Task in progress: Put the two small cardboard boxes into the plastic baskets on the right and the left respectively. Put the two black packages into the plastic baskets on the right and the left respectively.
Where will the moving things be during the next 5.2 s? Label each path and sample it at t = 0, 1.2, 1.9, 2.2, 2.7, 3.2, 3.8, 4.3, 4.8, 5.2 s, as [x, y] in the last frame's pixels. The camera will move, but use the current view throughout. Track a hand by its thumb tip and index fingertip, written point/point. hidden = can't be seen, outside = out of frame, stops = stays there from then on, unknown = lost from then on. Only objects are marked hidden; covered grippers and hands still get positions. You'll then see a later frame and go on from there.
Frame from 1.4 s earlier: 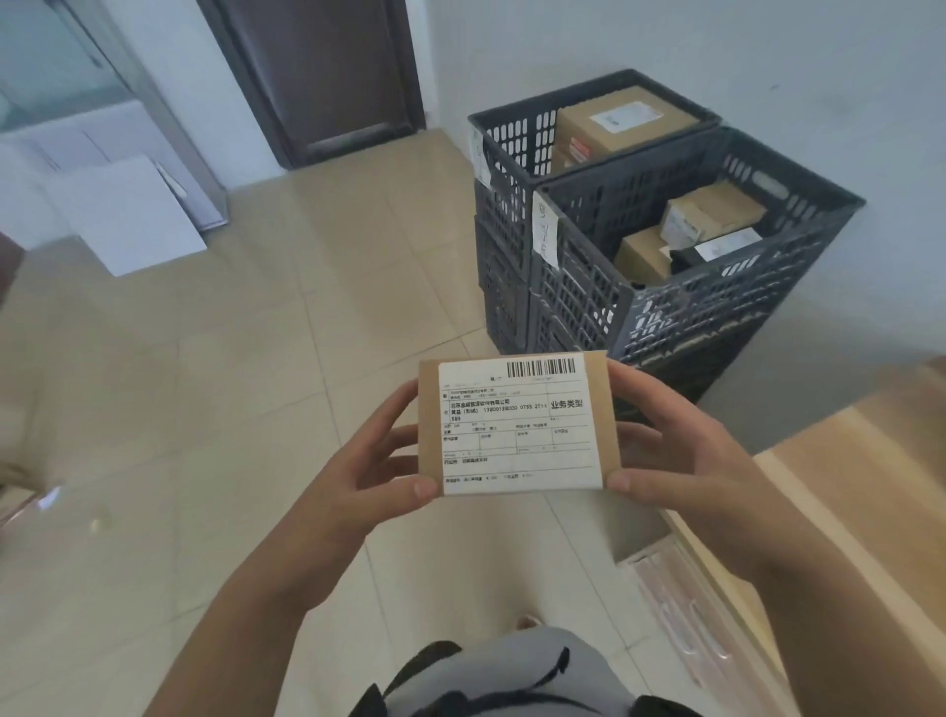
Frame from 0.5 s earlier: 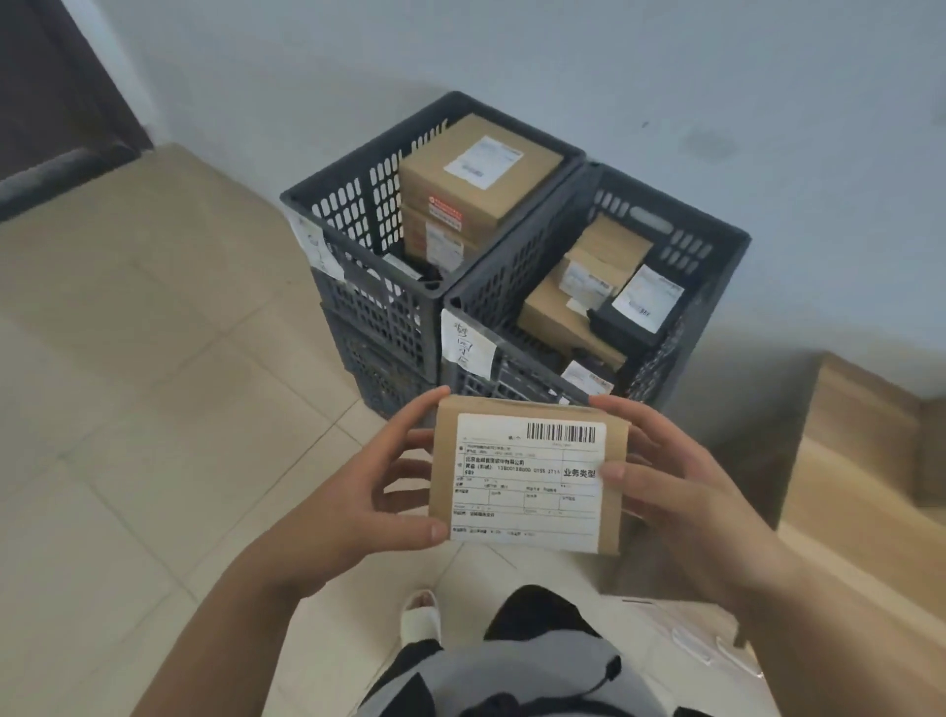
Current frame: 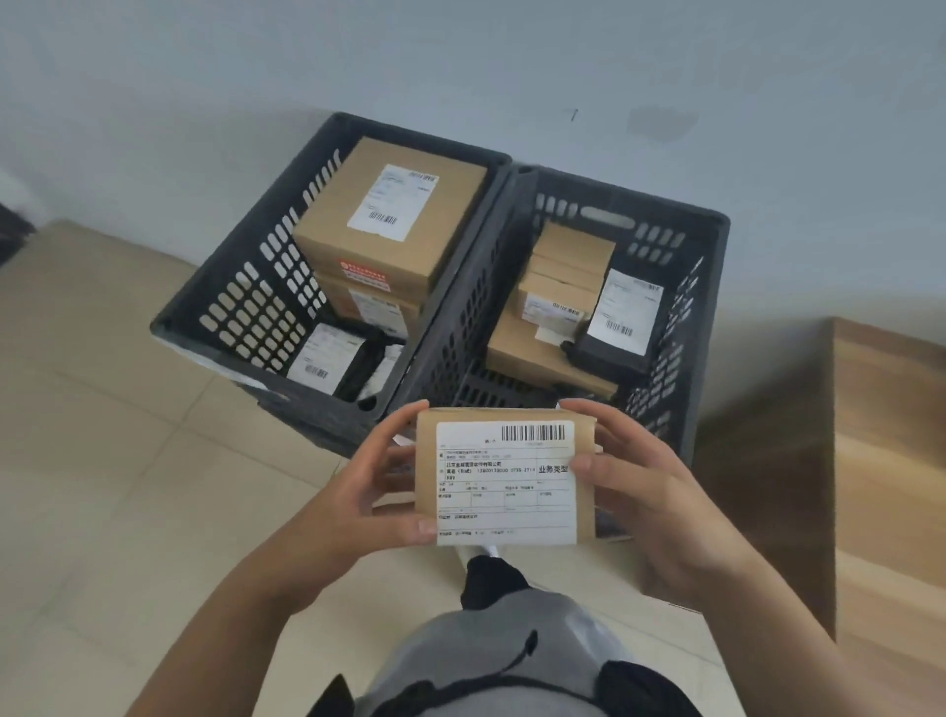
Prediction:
small cardboard box with white label: [506, 476] [431, 314] [530, 354] [537, 326] [545, 331] stops
left hand: [447, 535]/[431, 406] [360, 316]/[411, 241] [455, 328]/[440, 284] [455, 323]/[442, 281] [455, 324]/[440, 282] [454, 323]/[440, 282] [453, 322]/[435, 290] [397, 287]/[409, 277] [495, 379]/[510, 383] [715, 609]/[745, 624]
right hand: [576, 468]/[559, 412] [433, 296]/[483, 250] [526, 372]/[543, 318] [536, 342]/[545, 296] [550, 359]/[546, 308] [525, 360]/[549, 305] [518, 344]/[551, 297] [508, 357]/[544, 339] [520, 451]/[555, 437] outside

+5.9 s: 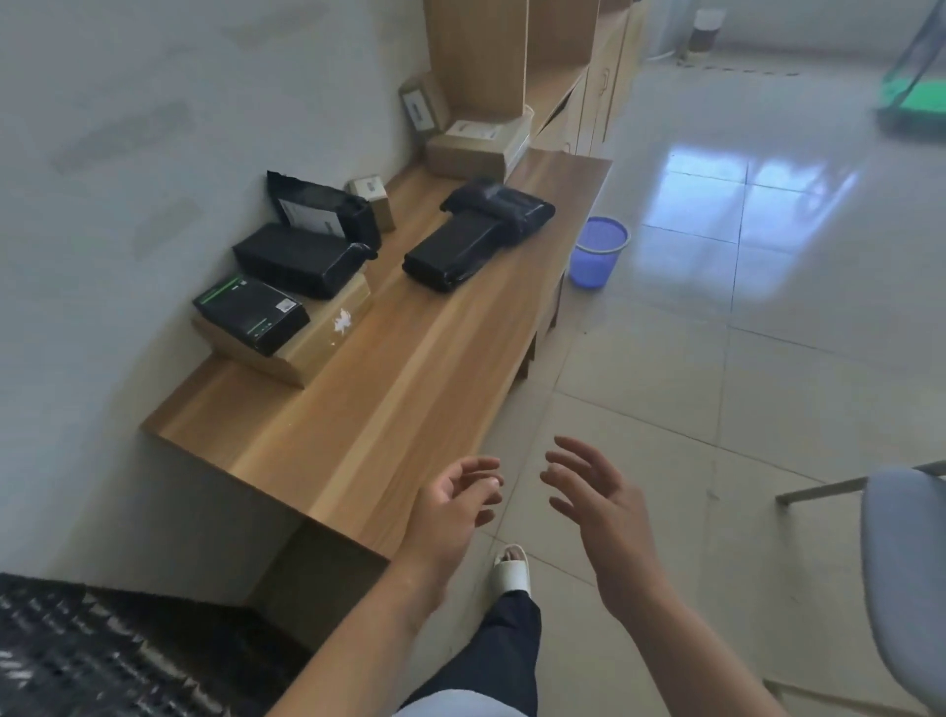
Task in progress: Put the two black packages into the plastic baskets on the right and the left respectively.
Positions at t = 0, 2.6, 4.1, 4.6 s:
black plastic package with white label: [452, 250] [413, 234] [431, 249] [440, 252]
left hand: [491, 480]/[499, 466] [404, 252]/[414, 247] [450, 237]/[387, 237] [464, 230]/[407, 230]
right hand: [549, 470]/[550, 442] [448, 167]/[424, 187] [454, 190]/[427, 195] [458, 183]/[415, 187]

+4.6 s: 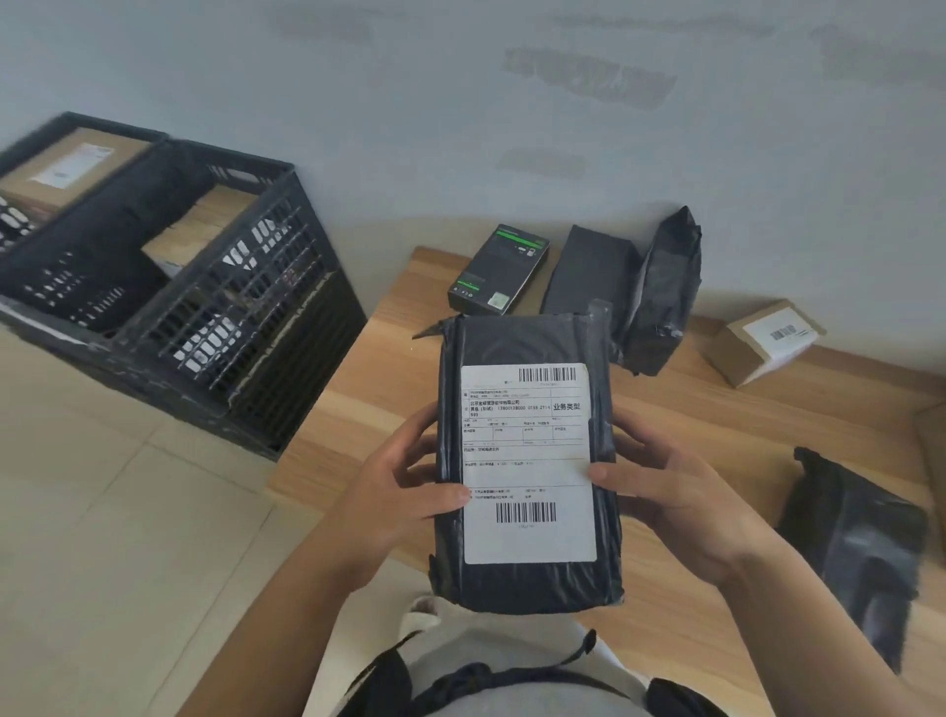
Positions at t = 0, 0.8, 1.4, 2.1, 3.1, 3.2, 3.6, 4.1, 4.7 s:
black plastic package with white label: [526, 460] [175, 564] outside outside outside outside [70, 274] [124, 300] [113, 289]
left hand: [476, 491]/[460, 403] [135, 639]/[86, 562] outside outside outside outside [42, 248]/[58, 259] [89, 283]/[119, 289] [71, 283]/[113, 275]
right hand: [588, 469]/[576, 397] [212, 530]/[197, 477] outside outside outside outside [100, 272]/[108, 279] [143, 308]/[156, 310] [134, 292]/[143, 293]

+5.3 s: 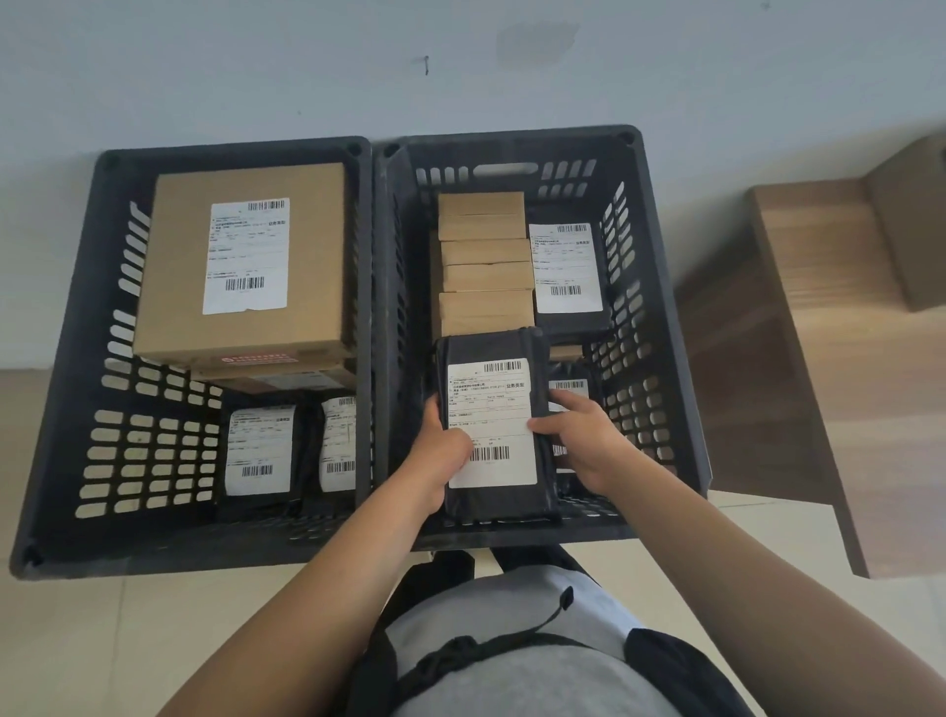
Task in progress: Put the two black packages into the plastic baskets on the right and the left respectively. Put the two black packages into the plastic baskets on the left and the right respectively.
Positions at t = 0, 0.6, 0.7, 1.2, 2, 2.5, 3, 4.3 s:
black plastic package with white label: [492, 424] [563, 417] [574, 416] [594, 387] [584, 279] [576, 260] stops
left hand: [468, 450]/[449, 391] [472, 376]/[467, 363] [479, 373]/[469, 352] [562, 392]/[544, 360] [496, 368]/[472, 305] [474, 355]/[480, 278] [457, 358]/[483, 282] outside
right hand: [529, 423]/[528, 397] [600, 407]/[598, 398] [613, 412]/[618, 400] [631, 388]/[632, 376] [582, 346]/[597, 348] [580, 309]/[579, 319] [580, 302]/[578, 323] outside

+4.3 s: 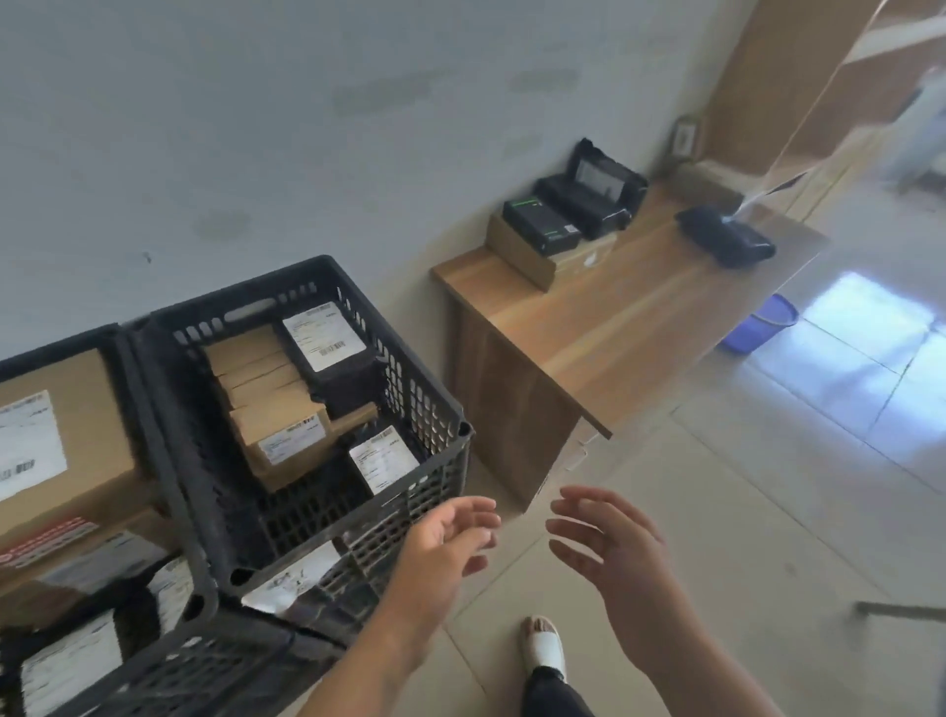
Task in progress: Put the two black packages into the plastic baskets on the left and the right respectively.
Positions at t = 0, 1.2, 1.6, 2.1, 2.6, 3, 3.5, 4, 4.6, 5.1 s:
black box with green markings: [541, 223] [541, 223] [535, 224] [511, 245] [620, 222] [667, 218] [717, 183] [735, 194] [772, 253] [856, 364]
left hand: [484, 539]/[497, 513] [685, 284]/[691, 280] [605, 220]/[574, 211] [581, 234]/[544, 221] [703, 187]/[683, 198] [757, 194]/[740, 193] [825, 153]/[785, 140] [840, 162]/[803, 153] outside/[900, 220] outside
right hand: [577, 510]/[559, 500] [786, 296]/[777, 288] [737, 240]/[732, 231] [724, 209]/[722, 203] [729, 189]/[708, 199] [769, 169]/[749, 174] [820, 139]/[800, 127] [838, 148]/[813, 141] [900, 199]/[877, 190] outside

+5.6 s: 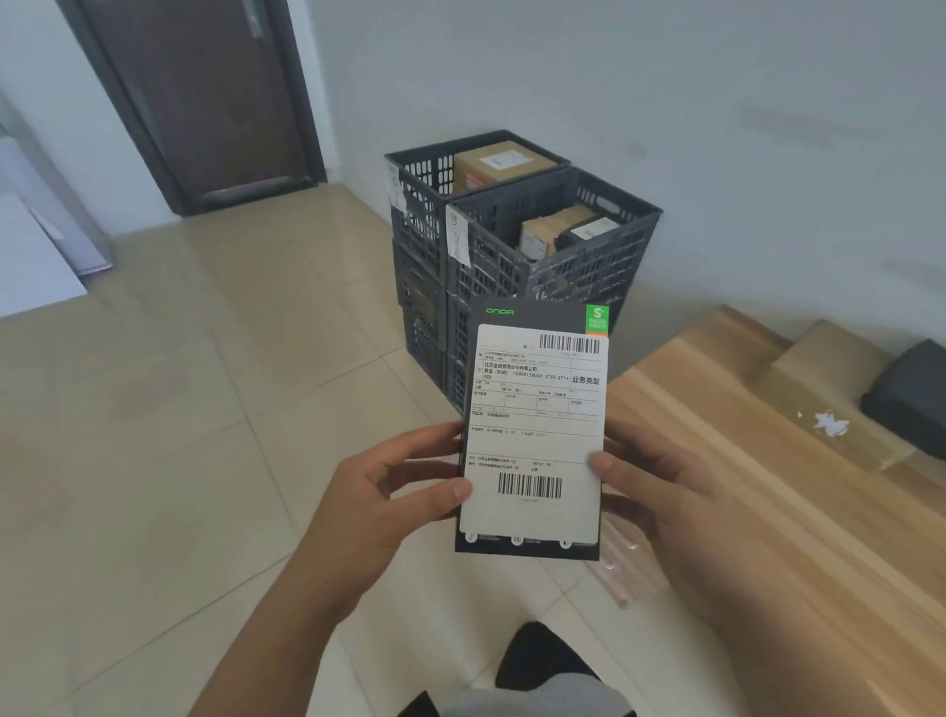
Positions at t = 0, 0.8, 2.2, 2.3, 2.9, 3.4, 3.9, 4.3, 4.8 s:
black box with green markings: [532, 427] [389, 242] [441, 176] [444, 186] [457, 237] [458, 234] [458, 236] [442, 187] hidden
left hand: [473, 489]/[466, 427] [347, 267]/[349, 244] [430, 166]/[432, 173] [435, 176]/[436, 183] [443, 229]/[453, 239] [451, 235]/[469, 228] [440, 247]/[471, 240] [471, 184]/[475, 183] [487, 187]/[489, 187]
right hand: [594, 457]/[573, 413] [420, 249]/[415, 234] [480, 186]/[507, 198] [479, 189]/[506, 199] [483, 192]/[502, 200] [485, 189]/[497, 202] [488, 177]/[510, 199] [477, 174]/[496, 188] [470, 200]/[476, 208]

